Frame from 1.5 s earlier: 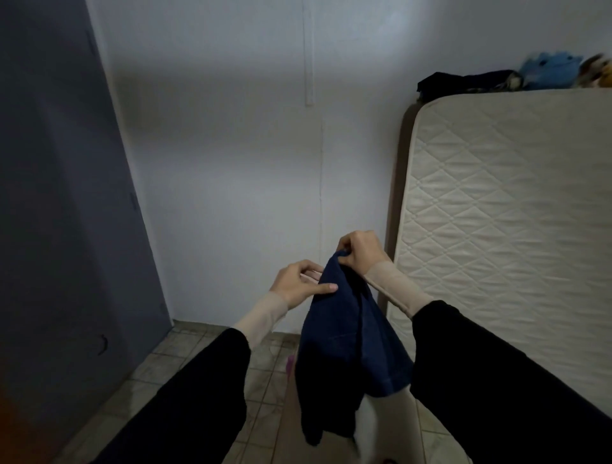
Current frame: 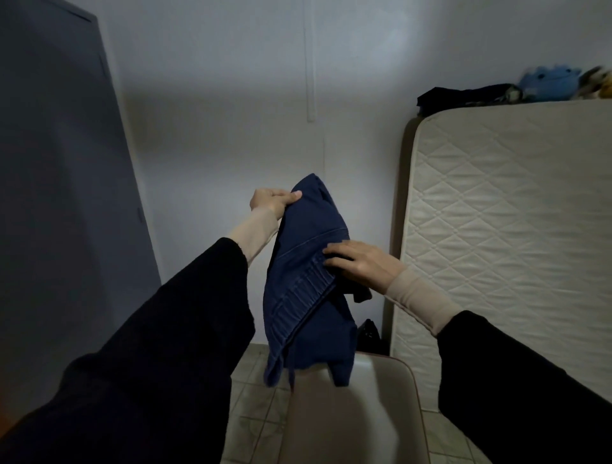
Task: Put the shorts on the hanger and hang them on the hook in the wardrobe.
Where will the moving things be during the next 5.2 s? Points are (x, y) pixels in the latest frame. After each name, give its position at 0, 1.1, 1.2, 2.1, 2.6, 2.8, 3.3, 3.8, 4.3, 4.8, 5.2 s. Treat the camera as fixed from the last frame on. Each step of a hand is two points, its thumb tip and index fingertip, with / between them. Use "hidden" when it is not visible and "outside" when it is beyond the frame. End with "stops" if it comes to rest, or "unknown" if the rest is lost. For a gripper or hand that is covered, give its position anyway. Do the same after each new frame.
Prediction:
navy blue drawstring shorts: (308, 287) (343, 364) (342, 364) (344, 356) (329, 367) (341, 372) (303, 345) (313, 369) (316, 422) (320, 452) outside
left hand: (303, 193)/(296, 199) (351, 289)/(321, 278) (344, 298)/(317, 283) (264, 310)/(262, 308) (269, 288)/(280, 289) (280, 311)/(285, 294) (276, 258)/(273, 241) (257, 284)/(255, 271) (269, 354)/(267, 343) (295, 386)/(294, 376) (317, 412)/(313, 401)
right hand: (337, 266)/(328, 261) (343, 237)/(347, 232) (343, 237)/(348, 233) (377, 249)/(385, 248) (401, 266)/(392, 270) (402, 271)/(394, 272) (386, 302)/(388, 281) (382, 291)/(382, 283) (377, 357)/(376, 344) (390, 445)/(394, 429) outside

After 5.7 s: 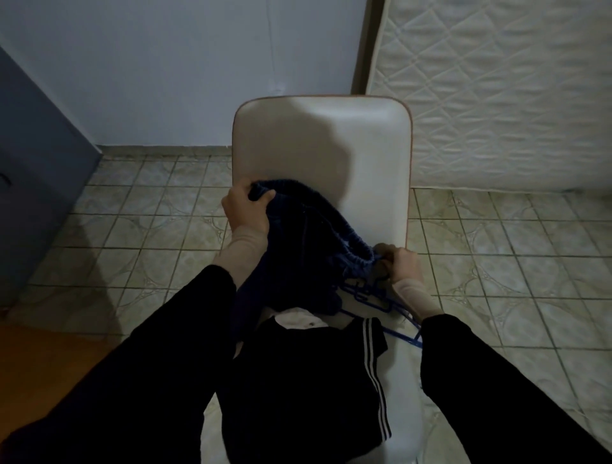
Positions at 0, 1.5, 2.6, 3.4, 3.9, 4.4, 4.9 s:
navy blue drawstring shorts: (298, 254) (240, 194) (237, 210) (135, 5) outside outside (179, 82)
blue plastic hanger: (375, 298) (367, 307) (361, 279) hidden hidden hidden hidden
thin purple hanger: (354, 290) (356, 344) (357, 332) (362, 344) hidden hidden hidden
left hand: (274, 189)/(261, 180) (186, 77)/(179, 62) (191, 105)/(183, 97) outside unknown
right hand: (384, 260)/(381, 254) (366, 232)/(369, 233) (349, 210)/(353, 211) outside outside outside unknown

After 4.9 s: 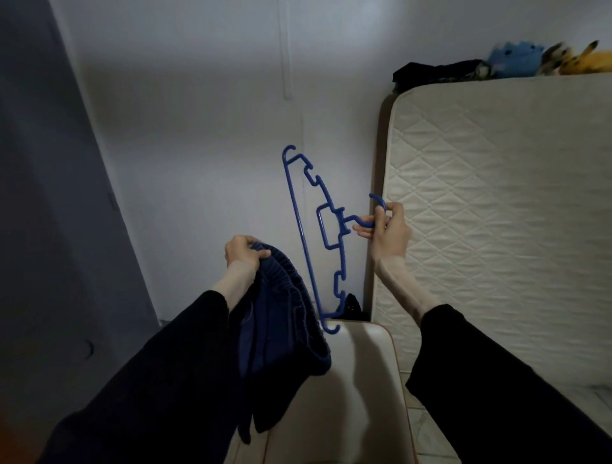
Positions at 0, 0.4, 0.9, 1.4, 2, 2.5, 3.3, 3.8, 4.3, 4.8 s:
navy blue drawstring shorts: (277, 335) (280, 345) (279, 337) (257, 303) (262, 305) (276, 294) (273, 295) (270, 293) (303, 298) (313, 323)
blue plastic hanger: (330, 228) (321, 214) (319, 196) (311, 249) (316, 245) (333, 230) (333, 216) (342, 227) (357, 231) (379, 244)
left hand: (269, 253)/(260, 244) (282, 267)/(277, 260) (275, 245)/(277, 237) (243, 191)/(242, 178) (246, 190)/(246, 177) (268, 179)/(269, 166) (267, 173)/(269, 159) (252, 171)/(252, 154) (251, 207)/(254, 174) (296, 216)/(305, 177)
right hand: (381, 207)/(377, 207) (372, 204)/(370, 202) (379, 191)/(378, 190) (351, 257)/(346, 255) (359, 236)/(347, 241) (349, 237)/(351, 233) (341, 221)/(336, 219) (352, 234)/(348, 227) (372, 233)/(367, 233) (392, 251)/(385, 249)

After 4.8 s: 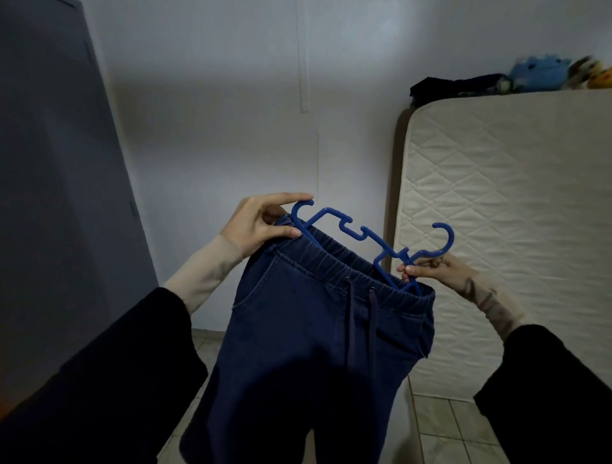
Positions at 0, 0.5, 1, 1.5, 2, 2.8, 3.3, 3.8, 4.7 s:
navy blue drawstring shorts: (320, 344) (325, 350) (336, 357) (341, 367) (341, 371) (350, 357) (345, 381) (282, 400) outside
blue plastic hanger: (392, 263) (384, 279) (389, 281) (395, 290) (370, 288) (350, 268) (341, 279) (274, 307) outside
left hand: (306, 234)/(316, 195) (293, 249)/(302, 234) (288, 250)/(298, 238) (293, 263)/(297, 263) (305, 268)/(310, 264) (334, 265)/(333, 258) (324, 276)/(324, 270) (255, 311)/(254, 304) outside
right hand: (406, 271)/(398, 268) (398, 287)/(392, 287) (402, 290)/(399, 290) (406, 298)/(406, 303) (374, 287)/(368, 286) (351, 263)/(351, 258) (351, 282)/(357, 278) (284, 308)/(293, 307) outside

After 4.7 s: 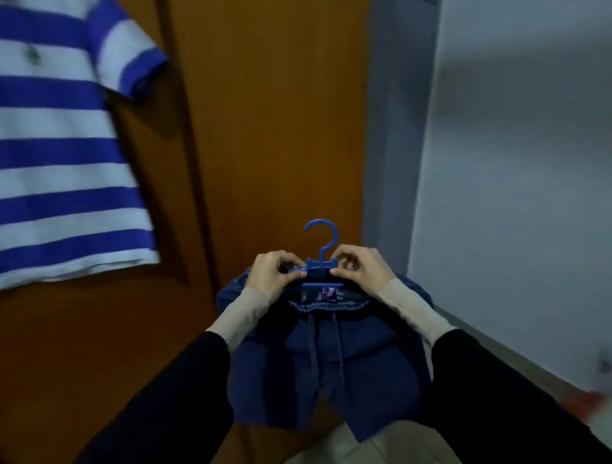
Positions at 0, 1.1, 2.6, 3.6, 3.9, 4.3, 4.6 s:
navy blue drawstring shorts: (325, 354) (59, 280) (13, 62) (16, 84) (21, 83) (23, 86) (13, 94)
blue plastic hanger: (321, 273) outside outside outside stops
left hand: (305, 273)/(303, 268) outside outside outside outside outside outside
right hand: (328, 274)/(333, 266) (4, 152)/(11, 133) outside outside outside outside outside

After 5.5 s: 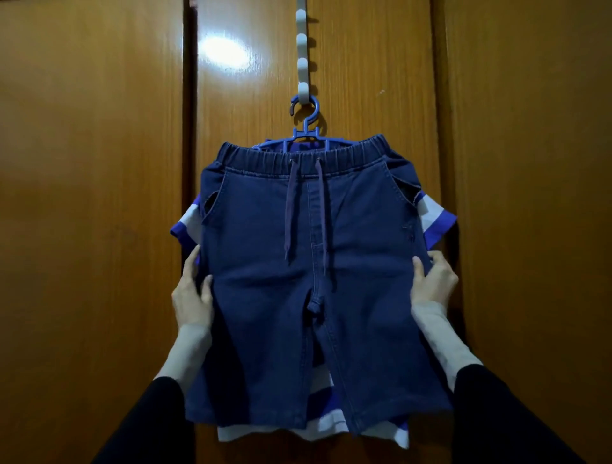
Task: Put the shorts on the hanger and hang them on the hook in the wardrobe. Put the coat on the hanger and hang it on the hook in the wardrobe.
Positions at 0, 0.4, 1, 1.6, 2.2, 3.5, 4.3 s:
left hand: (209, 275)/(198, 244) (204, 315)/(203, 278) (187, 344)/(188, 312) (309, 310)/(307, 283) outside/(584, 426) unknown
right hand: (420, 256)/(426, 255) (424, 299)/(421, 276) (432, 327)/(431, 299) (386, 304)/(386, 272) outside unknown

